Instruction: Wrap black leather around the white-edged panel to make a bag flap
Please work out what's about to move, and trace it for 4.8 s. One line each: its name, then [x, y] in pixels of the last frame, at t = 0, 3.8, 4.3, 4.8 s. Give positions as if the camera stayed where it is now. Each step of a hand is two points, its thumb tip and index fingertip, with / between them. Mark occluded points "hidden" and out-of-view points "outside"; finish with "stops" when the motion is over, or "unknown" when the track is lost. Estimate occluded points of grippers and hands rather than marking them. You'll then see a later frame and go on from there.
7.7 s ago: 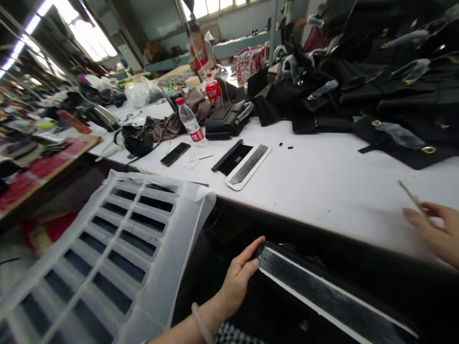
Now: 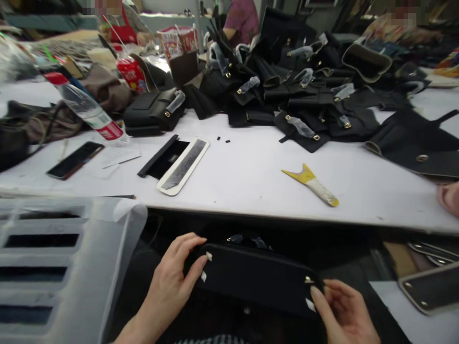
black leather bag: [255, 285] hidden [154, 269] outside

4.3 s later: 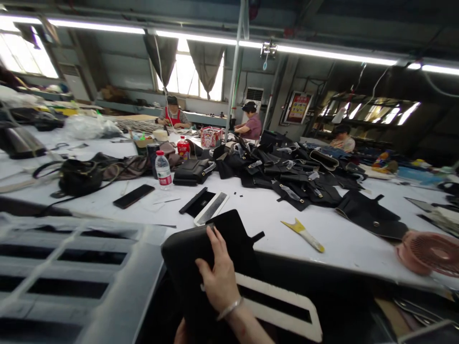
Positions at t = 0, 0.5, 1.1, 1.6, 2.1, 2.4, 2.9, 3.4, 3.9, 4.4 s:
black leather bag: [204, 272] [171, 313] outside outside outside outside outside outside outside outside
left hand: [197, 302]/[210, 303] [130, 331]/[146, 283] outside/[163, 318] [156, 323]/[168, 293] [156, 326]/[185, 306] [153, 320]/[190, 312] [175, 328]/[196, 315] [173, 311]/[186, 312] [159, 301]/[189, 299] outside/[195, 323]
right hand: [200, 261]/[207, 228] [190, 258]/[189, 245] [186, 332]/[192, 311] outside/[195, 334] outside/[198, 339] [202, 341]/[210, 299] outside outside/[217, 328] [205, 339]/[209, 342] [219, 316]/[224, 318]

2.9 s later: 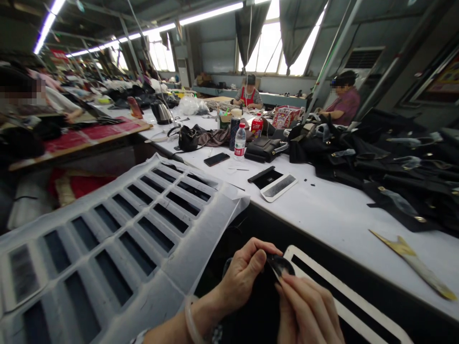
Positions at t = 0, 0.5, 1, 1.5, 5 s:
black leather bag: [262, 306] [258, 311] [261, 305] [272, 298] [353, 218]
left hand: [263, 251]/[276, 254] [260, 241]/[265, 249] [248, 230]/[268, 241] [267, 287]/[270, 261] [287, 214]/[279, 201]
right hand: [286, 285]/[276, 283] [273, 282]/[289, 276] [281, 275]/[279, 281] [291, 270]/[289, 276] [360, 230]/[388, 213]

